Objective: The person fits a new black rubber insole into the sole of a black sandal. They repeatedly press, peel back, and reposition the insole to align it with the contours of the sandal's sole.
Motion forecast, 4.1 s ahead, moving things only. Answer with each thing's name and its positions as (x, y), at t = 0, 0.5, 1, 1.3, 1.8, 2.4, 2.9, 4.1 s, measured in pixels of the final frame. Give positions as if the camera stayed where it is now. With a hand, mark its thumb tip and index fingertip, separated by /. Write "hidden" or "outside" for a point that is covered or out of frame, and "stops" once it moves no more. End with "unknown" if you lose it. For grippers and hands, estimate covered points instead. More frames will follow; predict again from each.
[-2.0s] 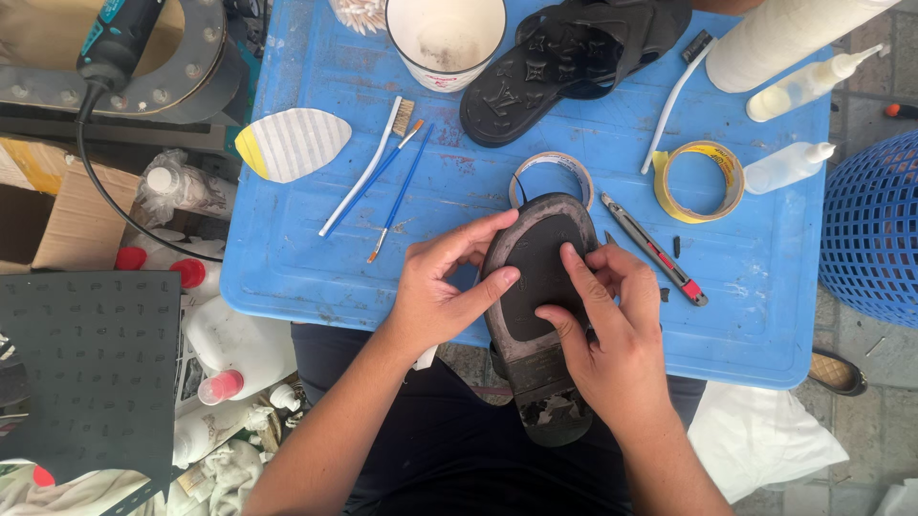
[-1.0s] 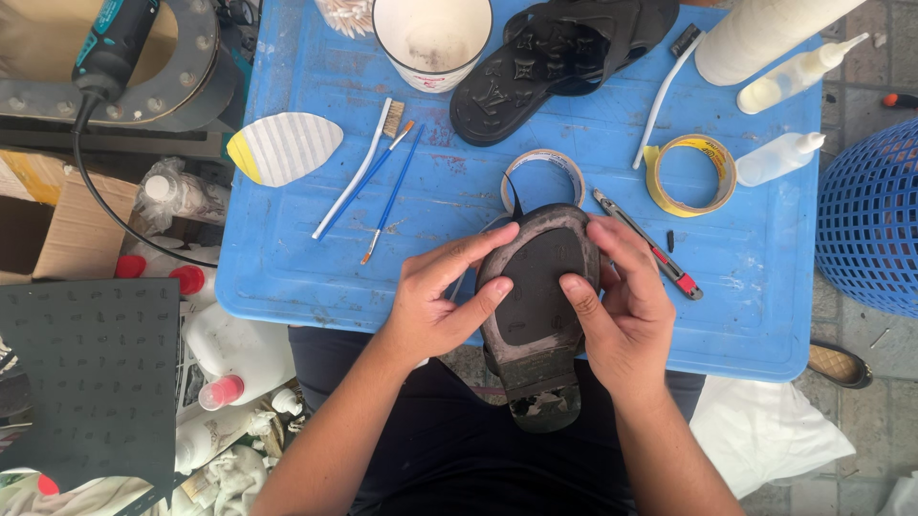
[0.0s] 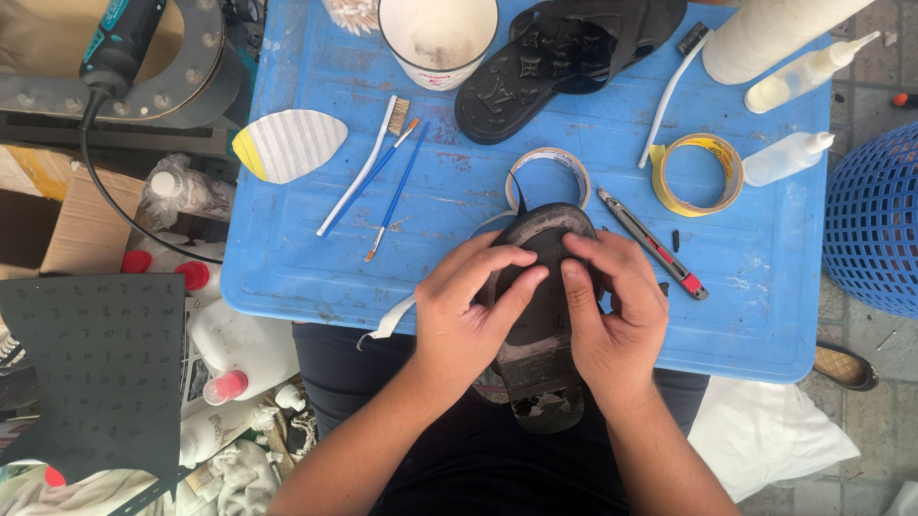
left hand: (542, 272)/(525, 252) (547, 271)/(543, 235) (530, 251)/(541, 216) (521, 240)/(527, 211) (527, 247)/(525, 218) (537, 257)/(541, 222) (540, 261)/(541, 226) (518, 265)/(526, 218)
right hand: (566, 267)/(574, 241) (575, 239)/(576, 215) (575, 226)/(575, 206) (565, 288)/(576, 184) (550, 297)/(563, 215) (550, 308)/(568, 233) (580, 289)/(589, 240) (566, 265)/(596, 253)

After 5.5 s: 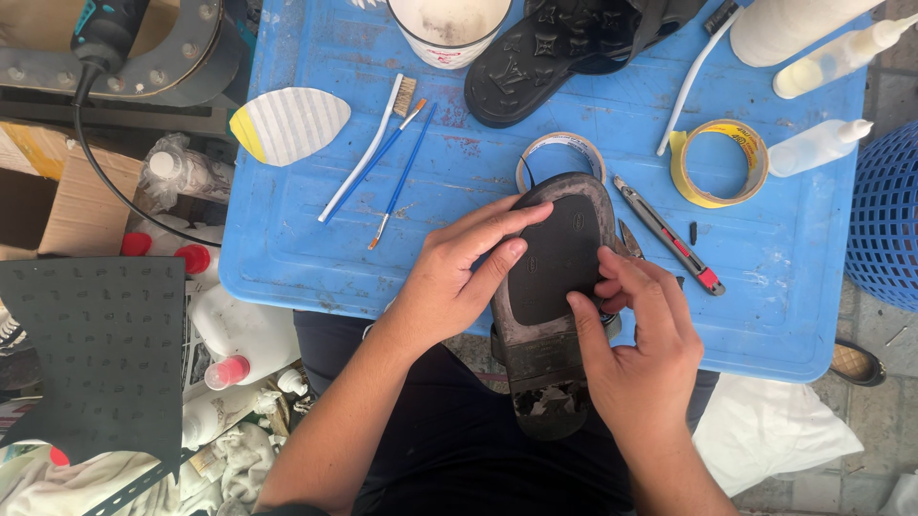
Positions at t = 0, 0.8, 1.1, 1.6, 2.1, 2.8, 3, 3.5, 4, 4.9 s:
black rubber insole piece: (554, 261) (557, 262) (555, 264) (553, 260) (550, 258) (551, 264) (551, 266) (551, 274) (544, 264) (533, 253)
small thread snips: (634, 255) (634, 255) (634, 255) (634, 255) (634, 255) (634, 255) (634, 255) (634, 255) (650, 267) (668, 321)
left hand: (525, 245)/(545, 207) (557, 288)/(561, 207) (553, 293)/(568, 210) (547, 281)/(574, 215) (546, 318)/(568, 210) (543, 325)/(568, 222) (547, 317)/(566, 225) (574, 277)/(572, 236) (552, 244)/(556, 188) (569, 270)/(545, 179)
right hand: (572, 297)/(604, 251) (574, 299)/(598, 251) (604, 290)/(621, 255) (590, 291)/(596, 259) (592, 308)/(611, 263) (587, 303)/(616, 267) (583, 303)/(612, 272) (578, 303)/(593, 261) (649, 277)/(658, 249) (639, 320)/(637, 287)

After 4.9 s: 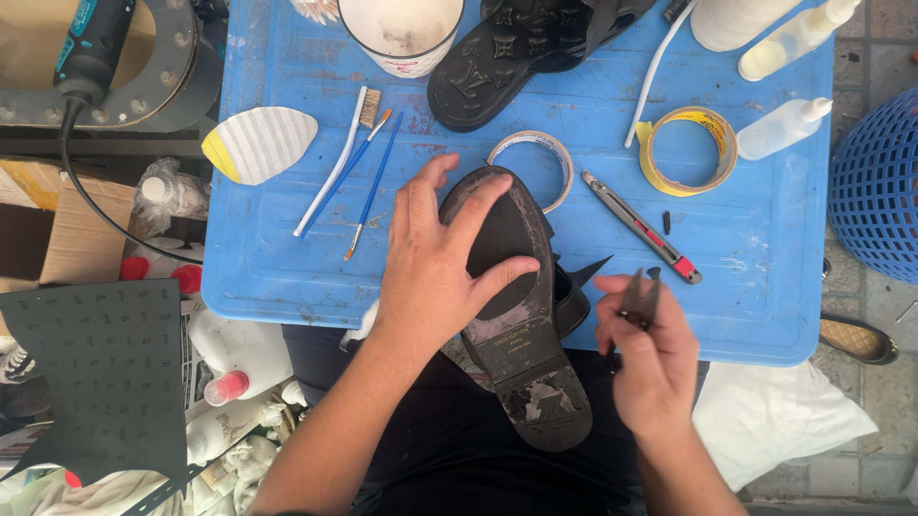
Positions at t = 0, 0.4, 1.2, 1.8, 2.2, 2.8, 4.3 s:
black rubber insole piece: (498, 255) (498, 253) (520, 284) (511, 270) (518, 269) (525, 269) (524, 281)
small thread snips: (633, 314) (595, 320) (617, 314) (587, 320) (581, 323) (584, 325) (592, 317)
left hand: (536, 269)/(502, 181) (510, 330)/(532, 243) (554, 320)/(521, 228) (557, 293)/(564, 292) (562, 291)/(567, 296) (563, 289)/(564, 289) (568, 307)/(567, 294)
right hand: (612, 313)/(607, 281) (539, 319)/(564, 291) (581, 301)/(575, 289) (613, 308)/(579, 280) (598, 307)/(573, 275) (596, 308)/(580, 278) (591, 318)/(584, 289)

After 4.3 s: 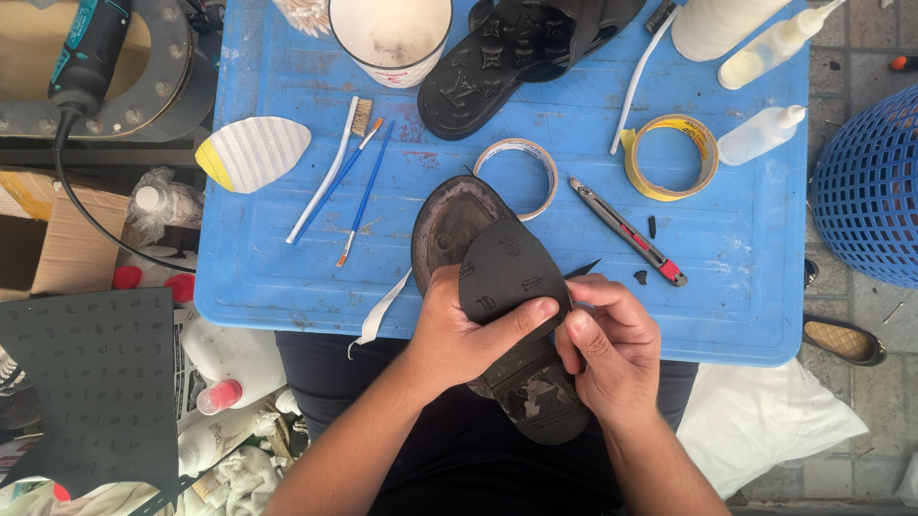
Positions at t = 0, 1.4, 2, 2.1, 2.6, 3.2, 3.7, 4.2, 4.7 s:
black rubber insole piece: (512, 282) (510, 295) (512, 291) (512, 291) (515, 294) (517, 294) (535, 306) (520, 309) (521, 316)
small thread snips: (577, 315) (570, 316) (571, 315) (571, 315) (574, 316) (577, 315) (617, 305) (578, 314) (576, 318)
left hand: (554, 307)/(554, 295) (551, 305)/(541, 291) (554, 312)/(546, 292) (555, 313)/(546, 290) (556, 316)/(551, 296) (557, 318)/(555, 298) (573, 329)/(562, 309) (551, 309)/(547, 295) (554, 314)/(553, 301)
right hand: (579, 318)/(572, 290) (570, 324)/(569, 295) (567, 327)/(572, 294) (568, 327)/(573, 294) (567, 325)/(571, 293) (568, 325)/(572, 294) (619, 320)/(622, 288) (579, 328)/(574, 294) (573, 337)/(572, 299)

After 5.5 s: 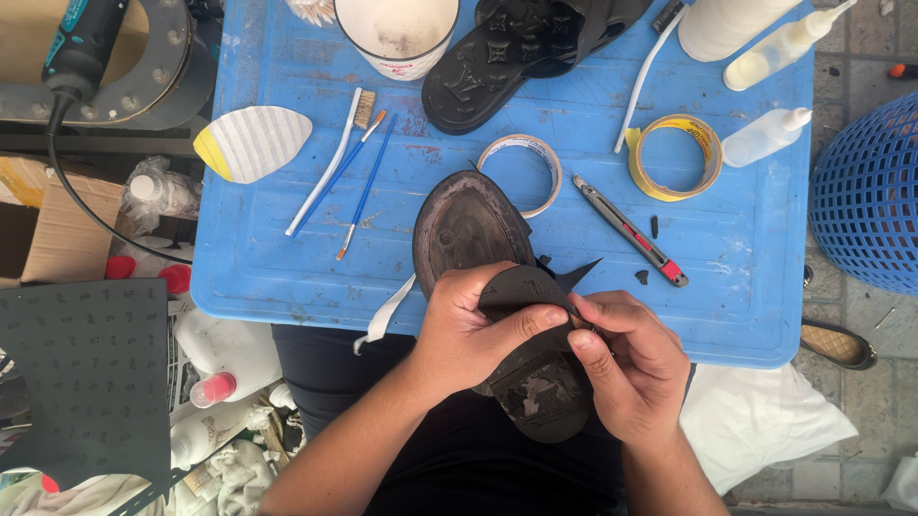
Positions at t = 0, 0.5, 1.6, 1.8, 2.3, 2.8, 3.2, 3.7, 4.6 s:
left hand: (559, 316)/(560, 303) (560, 322)/(563, 309) (564, 322)/(565, 311) (564, 323)/(567, 310) (568, 327)/(567, 316) (573, 333)/(569, 322) (560, 318)/(562, 308) stops

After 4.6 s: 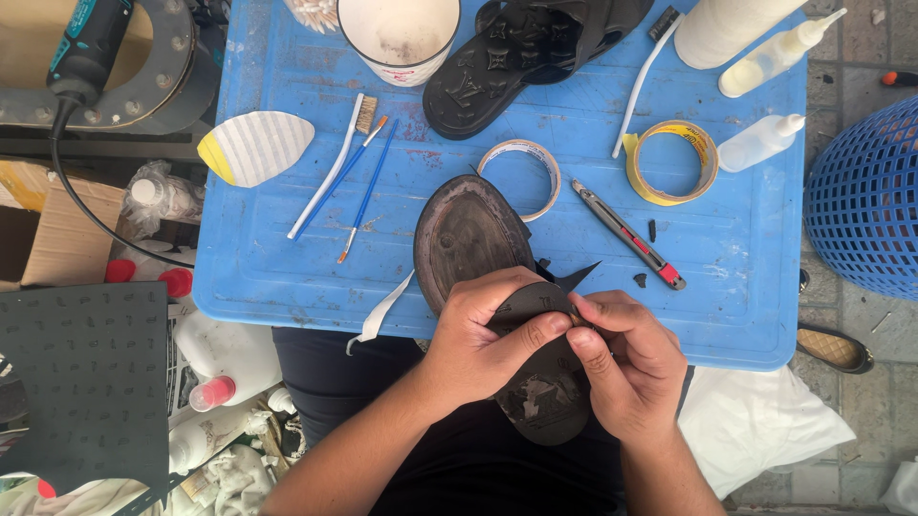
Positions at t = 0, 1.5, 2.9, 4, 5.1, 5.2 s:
black rubber insole piece: (535, 327) (533, 332) (525, 346) stops

